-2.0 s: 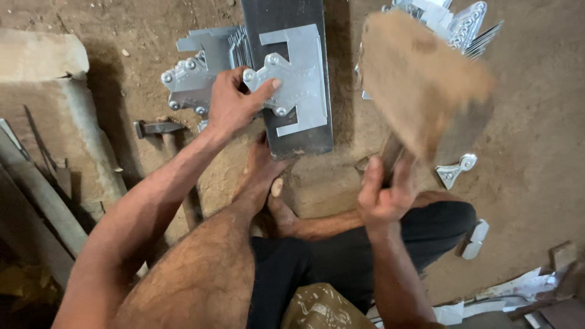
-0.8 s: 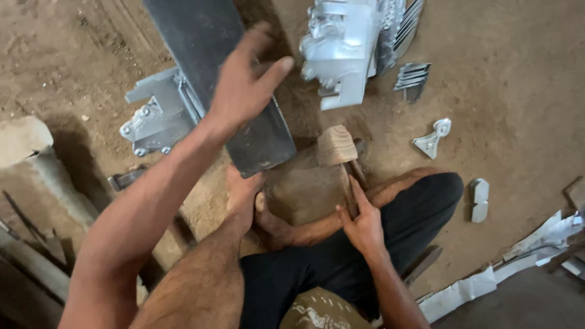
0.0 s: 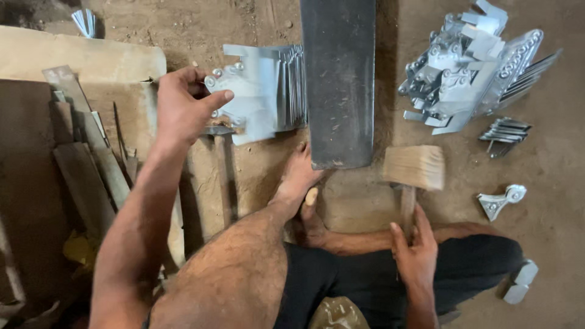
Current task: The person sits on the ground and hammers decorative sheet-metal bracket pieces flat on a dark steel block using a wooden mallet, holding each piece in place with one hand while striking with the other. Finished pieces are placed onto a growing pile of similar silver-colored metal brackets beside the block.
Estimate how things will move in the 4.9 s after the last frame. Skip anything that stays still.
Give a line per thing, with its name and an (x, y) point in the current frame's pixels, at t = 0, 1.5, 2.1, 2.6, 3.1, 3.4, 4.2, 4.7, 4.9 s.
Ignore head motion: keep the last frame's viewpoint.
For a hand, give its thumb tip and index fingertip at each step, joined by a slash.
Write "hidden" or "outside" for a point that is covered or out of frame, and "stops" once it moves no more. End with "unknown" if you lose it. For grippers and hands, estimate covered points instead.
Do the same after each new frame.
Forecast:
wooden mallet: (412, 178) (396, 108) (402, 90) (426, 158) (447, 165) (452, 146) (413, 95) (392, 139) (433, 166)
embossed silver sheet-metal bracket: (247, 94) (333, 105) (332, 109) (331, 110) (330, 110) (328, 111) (333, 112) (330, 112) (327, 111)
left hand: (230, 93)/(219, 80) (325, 110)/(326, 109) (322, 113)/(323, 114) (321, 115)/(322, 117) (319, 115)/(318, 116) (318, 114)/(317, 118) (322, 116)/(320, 122) (319, 116)/(319, 119) (318, 114)/(315, 121)
right hand: (394, 228)/(414, 207) (397, 174)/(407, 159) (401, 162)/(404, 155) (396, 195)/(399, 198) (407, 207)/(408, 203) (408, 195)/(408, 187) (395, 167)/(398, 164) (397, 195)/(410, 182) (402, 200)/(411, 195)

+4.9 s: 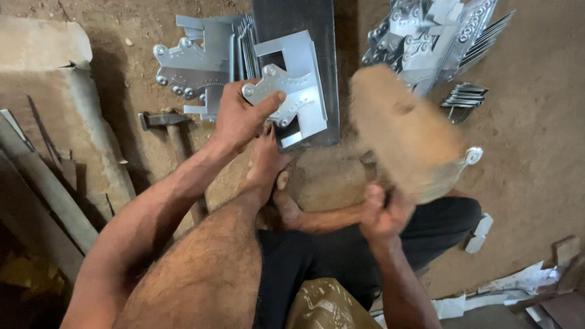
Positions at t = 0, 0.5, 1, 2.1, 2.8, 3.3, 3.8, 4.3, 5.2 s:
wooden mallet: (402, 139) (395, 85) (377, 94) (421, 90) (477, 51) (402, 85) (428, 42) (370, 89) (374, 43)
embossed silver sheet-metal bracket: (291, 90) (287, 90) (299, 73) (301, 71) (303, 71) (313, 68) (298, 75) stops
left hand: (281, 95)/(278, 103) (276, 90)/(275, 84) (263, 97)/(298, 81) (270, 98)/(300, 80) (268, 98)/(298, 80) (291, 84)/(287, 76) (275, 81)/(266, 80) (277, 79)/(265, 81) (280, 79)/(267, 75)
right hand: (375, 177)/(383, 170) (379, 148)/(371, 146) (384, 124)/(372, 125) (398, 126)/(386, 118) (426, 81)/(408, 70) (378, 140)/(400, 110) (389, 115)/(413, 84) (372, 156)/(381, 140) (368, 127)/(391, 96)

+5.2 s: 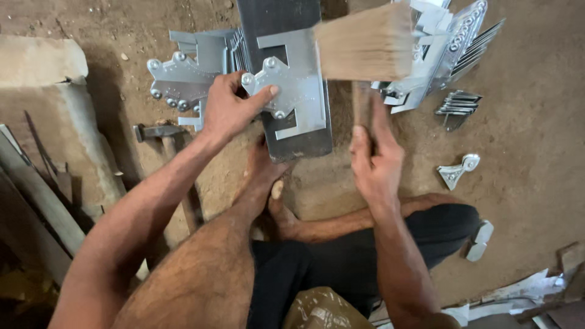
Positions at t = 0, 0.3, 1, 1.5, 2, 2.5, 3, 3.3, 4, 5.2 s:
wooden mallet: (364, 57) (363, 55) (431, 131) (363, 167) (348, 158) (343, 140) (350, 144) (351, 143) (357, 146) (367, 156)
embossed silver sheet-metal bracket: (293, 84) (294, 84) (295, 83) (308, 86) (408, 59) stops
left hand: (274, 92)/(261, 88) (274, 92)/(262, 90) (275, 90)/(261, 92) (297, 94)/(295, 92) (214, 143)/(196, 148) (261, 177)/(244, 176) (232, 192)/(215, 191) (230, 187)/(213, 185) (242, 195)/(225, 193) (215, 137)/(203, 135)
right hand: (360, 138)/(382, 107) (359, 136)/(380, 106) (382, 180)/(397, 162) (356, 210)/(370, 188) (346, 203)/(360, 181) (341, 184)/(354, 164) (338, 166)/(359, 139) (343, 162)/(361, 138) (354, 188)/(362, 171) (359, 194)/(371, 183)

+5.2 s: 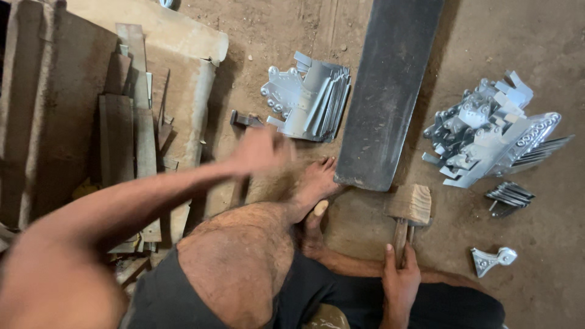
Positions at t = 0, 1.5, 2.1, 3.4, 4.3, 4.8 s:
wooden mallet: (408, 214) (417, 175) (428, 146) (452, 226) (423, 144) (461, 217)
embossed silver sheet-metal bracket: (297, 98) (369, 128) (364, 136) stops
left hand: (289, 146)/(276, 141) (363, 129)/(364, 131) (356, 141)/(357, 144) (356, 141)/(352, 147) (354, 142)/(355, 141) (352, 142)/(352, 142)
right hand: (390, 246)/(403, 240) (405, 230)/(418, 223) (404, 205)/(420, 192) (409, 246)/(419, 241) (415, 200)/(435, 186) (413, 239)/(423, 232)

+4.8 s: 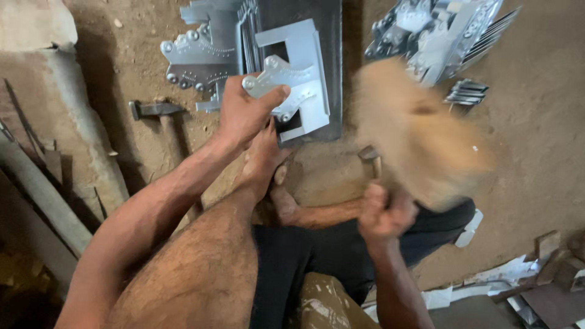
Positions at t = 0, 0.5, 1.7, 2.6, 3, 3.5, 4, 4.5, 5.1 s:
wooden mallet: (419, 139) (418, 115) (449, 99) (427, 65) (449, 51) (430, 49) (376, 101) (436, 66) (405, 87)
embossed silver sheet-metal bracket: (292, 81) (291, 82) (304, 67) (340, 74) (296, 61) stops
left hand: (283, 91)/(284, 90) (283, 88)/(284, 90) (264, 92)/(299, 75) (298, 76)/(312, 55) (273, 65)/(266, 71) (278, 65)/(266, 70) (278, 66)/(263, 72) (279, 65)/(267, 69) (280, 65)/(268, 70)
right hand: (377, 177)/(385, 165) (379, 167)/(383, 157) (405, 132)/(388, 146) (384, 117)/(405, 89) (385, 124)/(415, 88) (387, 130)/(409, 98) (367, 166)/(385, 141) (383, 130)/(416, 98) (378, 149)/(406, 119)

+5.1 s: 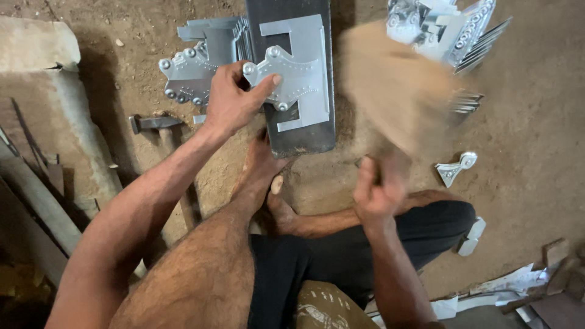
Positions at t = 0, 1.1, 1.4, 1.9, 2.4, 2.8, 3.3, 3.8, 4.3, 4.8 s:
wooden mallet: (399, 99) (366, 160) (363, 160) (387, 163) (379, 119) (373, 110) (355, 81) (419, 111) (416, 131) (383, 102)
embossed silver sheet-metal bracket: (296, 74) (417, 60) (431, 55) (431, 55) hidden hidden hidden hidden hidden hidden
embossed silver sheet-metal bracket: (203, 69) (203, 69) (203, 69) (227, 63) (290, 73) (291, 80) (291, 90) stops
left hand: (276, 79)/(265, 84) (384, 66)/(376, 51) (194, 55)/(152, 15) (192, 78)/(180, 66) (282, 78)/(281, 71) (284, 83)/(283, 82) (284, 96)/(285, 91) (283, 100)/(284, 94) (282, 98)/(280, 100) (281, 102)/(280, 98)
right hand: (374, 160)/(401, 130) (356, 205)/(373, 183) (356, 207)/(372, 185) (371, 207)/(393, 185) (359, 182)/(372, 162) (360, 181)/(378, 158) (360, 156)/(376, 137) (374, 166)/(392, 144) (376, 186)/(386, 172) (368, 172)/(376, 162)

